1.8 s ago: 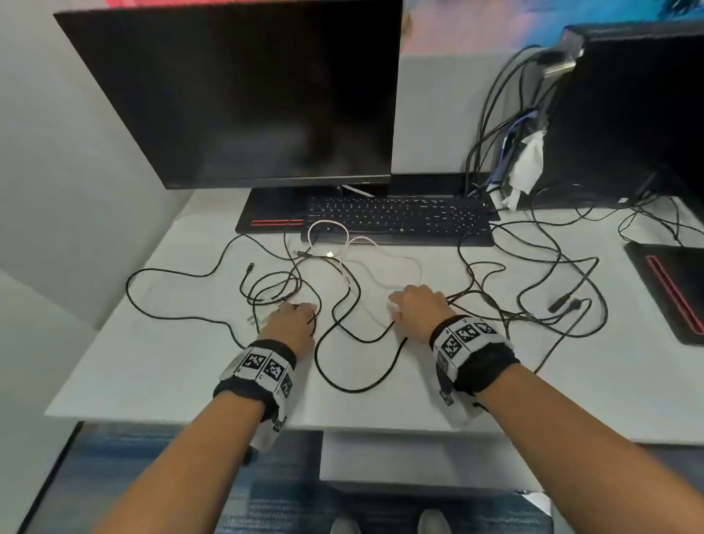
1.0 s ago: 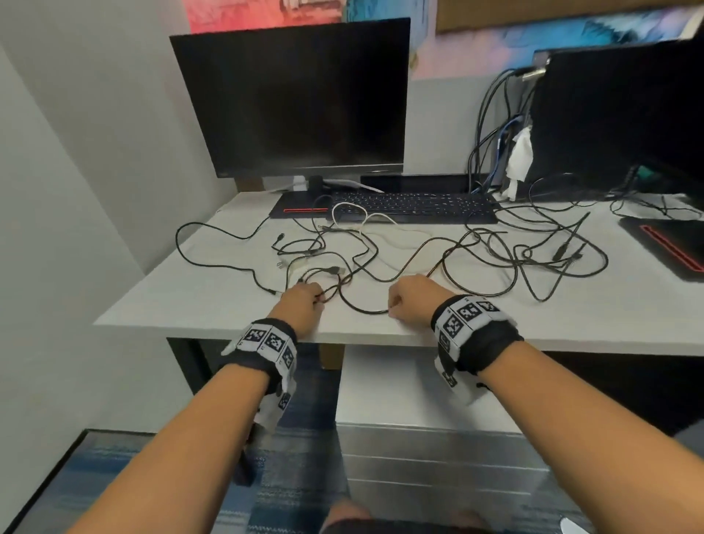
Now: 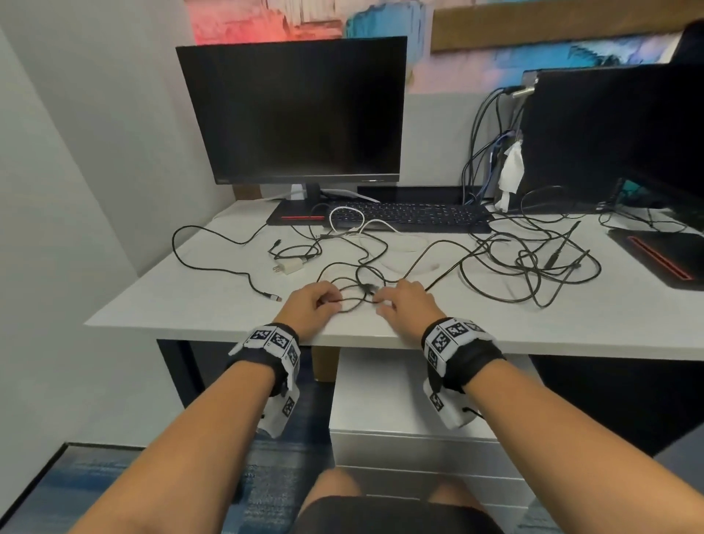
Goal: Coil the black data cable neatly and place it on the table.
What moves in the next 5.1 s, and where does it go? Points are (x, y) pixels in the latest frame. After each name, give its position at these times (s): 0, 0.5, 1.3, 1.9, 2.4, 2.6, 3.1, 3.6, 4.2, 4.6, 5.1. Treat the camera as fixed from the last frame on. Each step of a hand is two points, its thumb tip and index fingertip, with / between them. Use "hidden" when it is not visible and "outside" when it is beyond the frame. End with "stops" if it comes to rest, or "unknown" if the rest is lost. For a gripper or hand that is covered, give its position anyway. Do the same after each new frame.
black USB data cable: (352, 288) (366, 278) (368, 269) (373, 280) (374, 279) (370, 272) (366, 243) (390, 258) (352, 234) (380, 251) (389, 257)
left hand: (339, 303)/(342, 298) (334, 296)/(332, 295) (313, 296)/(320, 287) (347, 290)/(350, 276) (339, 274)/(346, 280) (328, 268)/(335, 275) (340, 270)/(346, 256) (360, 270)/(368, 266) (316, 224)/(327, 223) (360, 294)/(372, 278) (358, 265)/(373, 264)
right hand: (379, 302)/(372, 295) (423, 272)/(414, 280) (437, 282)/(424, 270) (415, 280)/(399, 277) (403, 285)/(396, 280) (403, 276)/(401, 286) (428, 200)/(407, 196) (426, 187)/(410, 191) (375, 232)/(393, 270) (425, 178)/(394, 185) (400, 222)/(403, 240)

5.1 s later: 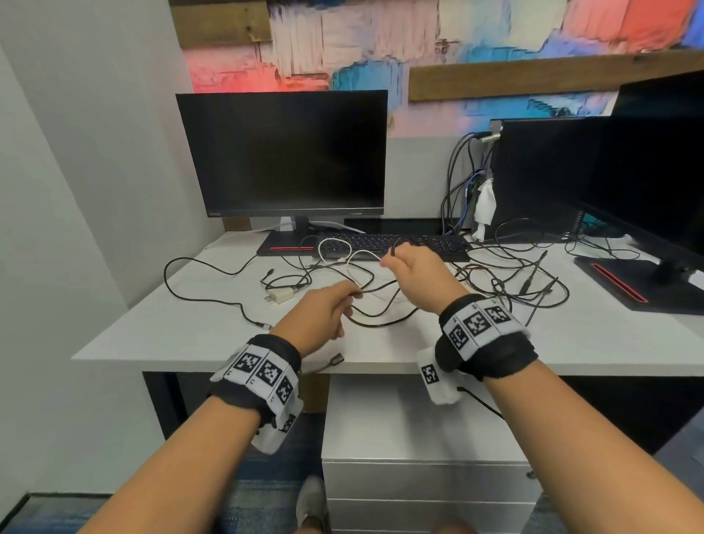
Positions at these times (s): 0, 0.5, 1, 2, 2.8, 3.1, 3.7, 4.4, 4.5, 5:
black USB data cable: (377, 287) (352, 287) (383, 275) (359, 296) (363, 302) (355, 312) (364, 317) (360, 295) stops
left hand: (350, 295)/(363, 294) (324, 289)/(330, 289) (351, 323)/(357, 328) (335, 274)/(348, 275) (350, 276)/(349, 301) (344, 285)/(341, 303) (344, 281)/(349, 295) (357, 293)/(360, 284) (357, 290)/(352, 283) (346, 279)/(339, 271)
right hand: (387, 255)/(390, 271) (370, 276)/(378, 311) (402, 227)/(379, 239) (362, 258)/(372, 291) (370, 275)/(362, 287) (354, 299)/(354, 304) (373, 296)/(365, 311) (373, 283)/(364, 276) (374, 279)/(367, 268) (368, 280)/(364, 273)

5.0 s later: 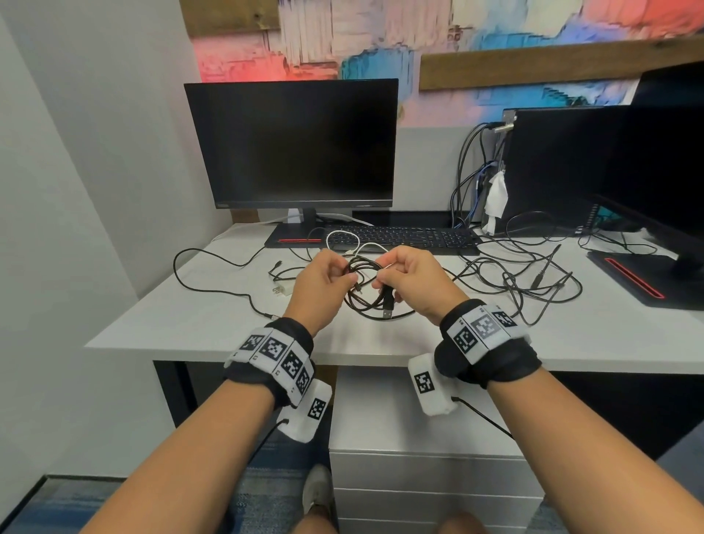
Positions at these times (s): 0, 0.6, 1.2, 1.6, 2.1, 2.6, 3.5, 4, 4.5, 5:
black USB data cable: (367, 285) (369, 292) (368, 305) (362, 306) (365, 316) (357, 309) (368, 294) (336, 311) (329, 311) (328, 311)
left hand: (355, 271)/(348, 263) (353, 272)/(360, 272) (358, 300)/(356, 300) (348, 290)/(361, 291) (358, 299)/(366, 291) (348, 287)/(352, 288) (351, 284)/(358, 277) (326, 302)/(326, 301) (278, 325)/(278, 315) (268, 297)/(268, 304)
right hand: (378, 272)/(374, 265) (382, 275)/(362, 259) (372, 288)/(367, 283) (372, 289)/(379, 297) (388, 286)/(384, 289) (376, 308)/(376, 307) (378, 285)/(375, 275) (348, 305)/(345, 294) (342, 309)/(341, 300) (344, 302)/(340, 307)

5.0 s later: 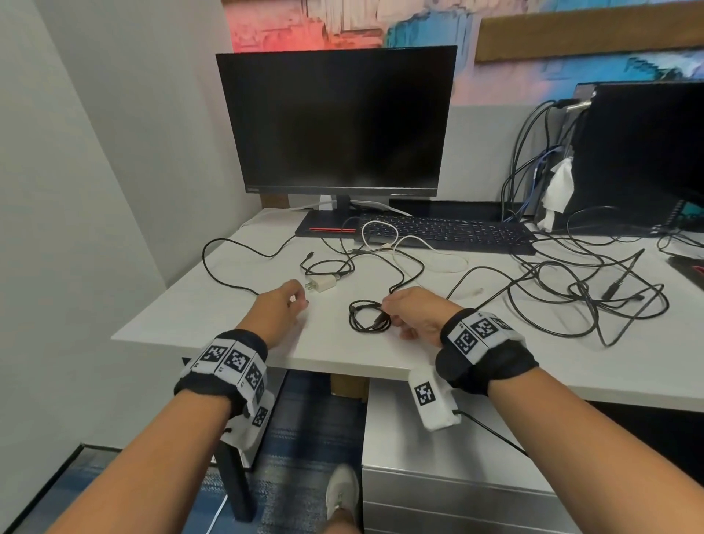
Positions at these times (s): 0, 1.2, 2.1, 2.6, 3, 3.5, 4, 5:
black cable with white charger plug: (267, 255) (250, 277) (288, 301) (321, 294) (356, 303) (353, 314) (312, 279) (349, 298)
left hand: (302, 297)/(302, 304) (285, 340)/(287, 338) (259, 318)/(263, 324) (298, 301)/(309, 297) (324, 339)/(331, 340) (326, 309)/(332, 304) (256, 271)/(257, 272) (306, 282)/(310, 280)
right hand: (387, 306)/(381, 310) (293, 327)/(297, 336) (355, 289)/(343, 294) (371, 289)/(368, 299) (411, 242)/(394, 240) (388, 263)/(386, 288) (370, 282)/(378, 324) (384, 290)/(387, 326)

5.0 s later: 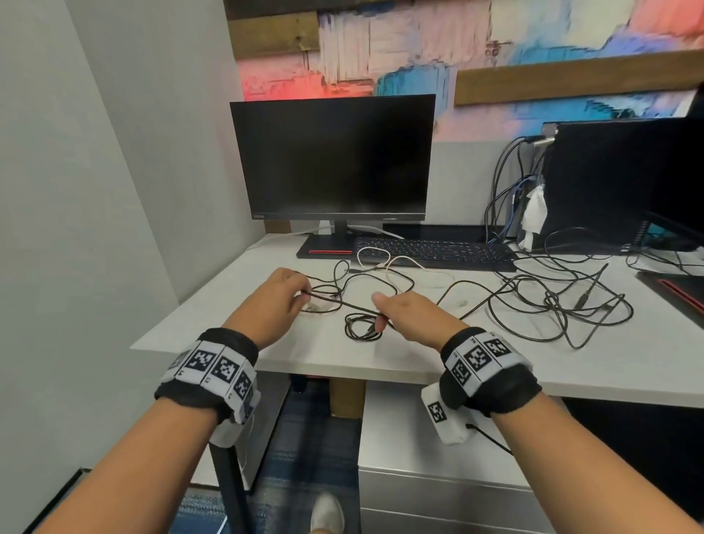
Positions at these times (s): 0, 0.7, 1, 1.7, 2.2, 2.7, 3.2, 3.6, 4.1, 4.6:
black cable with white charger plug: (343, 303) (383, 287) (386, 305) (373, 285) (393, 308) (344, 302) (389, 288) (393, 304) (350, 309) (383, 292)
left hand: (307, 291)/(310, 291) (341, 350)/(337, 364) (338, 334)/(340, 339) (316, 294)/(319, 298) (340, 359)/(345, 361) (312, 285)/(315, 286) (332, 335)/(327, 343) (332, 335)/(335, 334) (307, 296)/(318, 284) (336, 334)/(350, 311)
right hand: (373, 297)/(377, 329) (422, 247)/(400, 247) (394, 263)/(385, 276) (383, 261)/(390, 298) (413, 246)/(390, 262) (357, 303)/(377, 335) (409, 248)/(405, 273) (401, 259)/(384, 268) (355, 317)/(379, 335) (396, 259)/(400, 282)

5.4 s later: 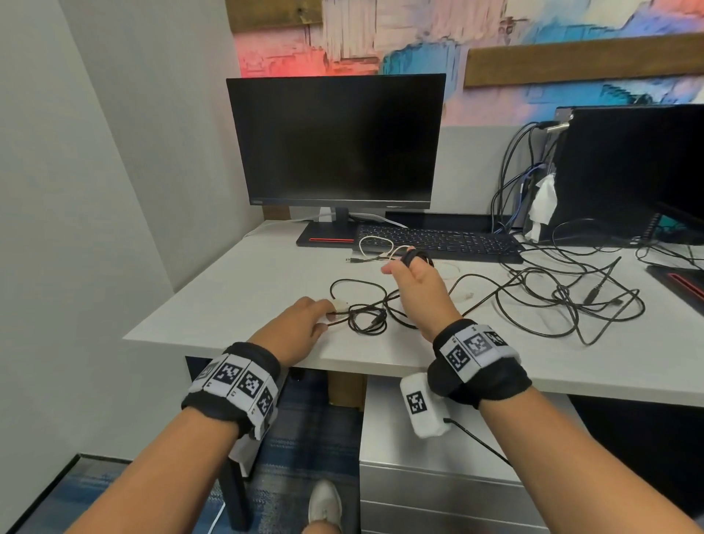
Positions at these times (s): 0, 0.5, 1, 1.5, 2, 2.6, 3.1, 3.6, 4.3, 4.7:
black cable with white charger plug: (396, 293) (390, 289) (376, 280) (406, 256) (431, 274) (444, 293) (432, 312) (425, 322) (432, 316) (419, 319)
left hand: (326, 322)/(336, 315) (335, 289)/(348, 279) (339, 282)/(340, 286) (365, 276)/(384, 289) (394, 257)/(407, 305) (427, 283)/(426, 304) (419, 281)/(422, 303) (411, 295)/(414, 308) (416, 283)/(424, 304) (415, 283)/(412, 306)
right hand: (392, 262)/(381, 268) (374, 294)/(382, 312) (387, 245)/(384, 278) (444, 224)/(428, 250) (459, 239)/(459, 269) (470, 279)/(458, 302) (476, 303)/(468, 310) (433, 310)/(447, 307) (442, 306)/(437, 312) (444, 310)/(438, 320)

